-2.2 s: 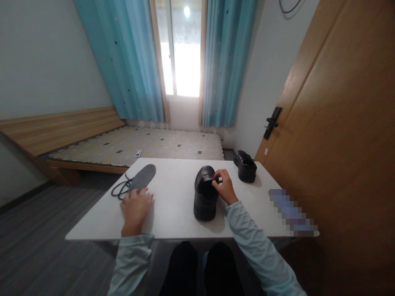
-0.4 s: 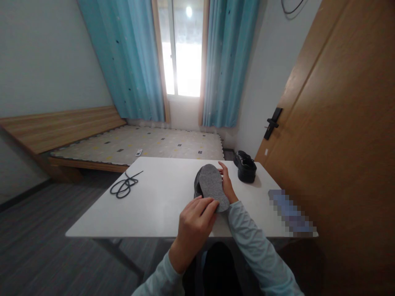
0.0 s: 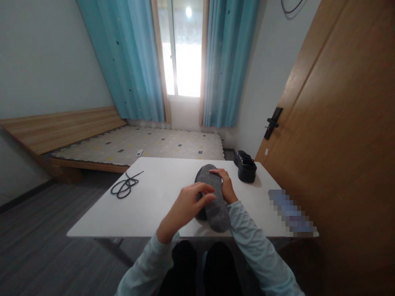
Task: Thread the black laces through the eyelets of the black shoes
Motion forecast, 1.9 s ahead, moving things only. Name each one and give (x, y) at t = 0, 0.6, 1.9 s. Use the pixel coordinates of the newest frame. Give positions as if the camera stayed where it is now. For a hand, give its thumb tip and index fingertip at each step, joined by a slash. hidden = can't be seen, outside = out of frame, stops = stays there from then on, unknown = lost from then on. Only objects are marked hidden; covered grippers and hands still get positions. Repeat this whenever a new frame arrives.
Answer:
gray insole: (214, 200) (214, 200) (208, 220)
left hand: (215, 197)/(214, 192) (208, 170)/(210, 164) (205, 179)/(210, 182)

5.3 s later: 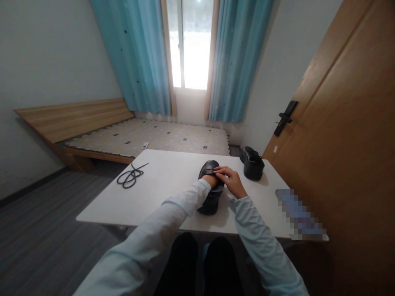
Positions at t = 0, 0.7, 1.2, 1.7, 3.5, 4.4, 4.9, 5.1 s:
black shoelace: (131, 176) (131, 176) (131, 176) (131, 176) hidden (167, 172) (169, 184) (168, 183)

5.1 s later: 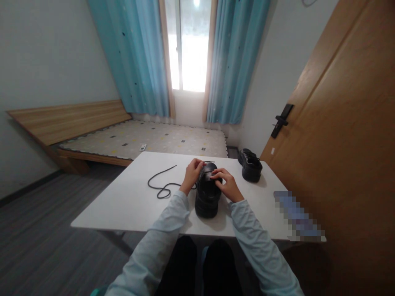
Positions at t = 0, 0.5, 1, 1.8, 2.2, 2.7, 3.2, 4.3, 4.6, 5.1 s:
left hand: (203, 163)/(203, 165) (204, 166)/(204, 168) (200, 166)/(199, 167) (198, 165)/(199, 166) (200, 170)/(200, 170) (201, 170)/(201, 171) (201, 170)/(201, 171) (205, 167)/(207, 164) (208, 167)/(209, 168) (210, 168)/(210, 170)
right hand: (216, 180)/(210, 179) (216, 183)/(209, 181) (201, 168)/(206, 172) (205, 174)/(205, 172) (205, 174)/(206, 172) (206, 171)/(205, 171) (205, 171)/(204, 171) (209, 165)/(209, 167) (210, 164)/(210, 166) (219, 170)/(218, 167)

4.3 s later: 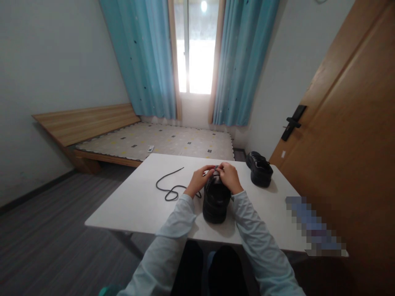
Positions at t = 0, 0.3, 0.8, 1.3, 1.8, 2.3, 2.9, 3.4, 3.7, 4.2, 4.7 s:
black shoelace: (172, 191) (172, 191) (173, 191) (174, 191) (174, 191) (173, 191) (174, 191) (174, 188) (200, 174) (204, 165) (204, 171)
left hand: (214, 171)/(216, 168) (217, 171)/(218, 171) (219, 172)/(218, 174) (226, 174)/(224, 174) (227, 175)/(225, 175) (227, 175)/(227, 175) (228, 176)/(228, 175) (212, 175)/(207, 177) (207, 178)/(204, 181) (199, 161)/(199, 163) (187, 147)/(191, 149)
right hand: (218, 169)/(217, 171) (219, 168)/(219, 170) (228, 174)/(227, 171) (231, 177)/(228, 177) (231, 176)/(228, 176) (230, 176)/(229, 177) (231, 180)/(231, 180) (234, 176)/(237, 176) (238, 172)/(241, 172) (257, 159)/(259, 161) (286, 162)/(285, 165)

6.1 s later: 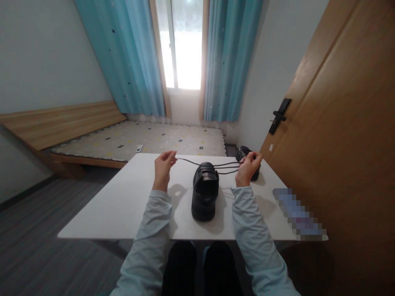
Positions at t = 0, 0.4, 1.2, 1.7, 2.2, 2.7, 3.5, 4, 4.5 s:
left hand: (177, 152)/(176, 152) (194, 177)/(195, 171) (177, 153)/(175, 153) (190, 172)/(192, 169) (195, 166)/(195, 170) (207, 169)/(209, 169) (215, 185)/(215, 178) (216, 181)/(216, 180) (210, 164)/(210, 164)
right hand: (252, 151)/(251, 153) (241, 149)/(242, 152) (231, 153)/(230, 155) (223, 157)/(222, 158) (219, 162)/(218, 163) (213, 156)/(214, 159) (212, 156)/(213, 157) (212, 156)/(213, 157) (209, 158)/(209, 158)

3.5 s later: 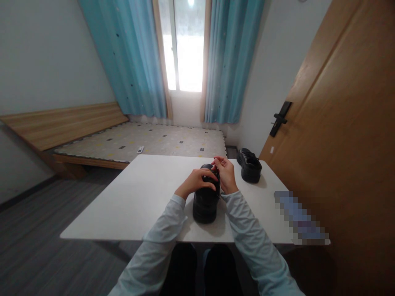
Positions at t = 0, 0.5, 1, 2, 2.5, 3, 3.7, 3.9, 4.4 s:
black shoelace: (216, 169) (216, 167) (212, 166) (215, 155) (215, 147) (209, 144) (209, 132) (209, 132) (203, 137)
left hand: (218, 187)/(217, 180) (218, 184)/(218, 183) (212, 166)/(212, 167) (212, 134)/(210, 137) (206, 125)/(203, 128) (208, 105)/(206, 112) (210, 78)/(208, 84) (208, 82)/(207, 87) (194, 100)/(193, 102)
right hand: (215, 158)/(215, 159) (215, 159)/(216, 160) (211, 161)/(212, 160) (219, 160)/(219, 167) (230, 155)/(228, 154) (199, 169)/(215, 151) (199, 172)/(212, 167) (200, 169)/(213, 168) (208, 166)/(216, 159)

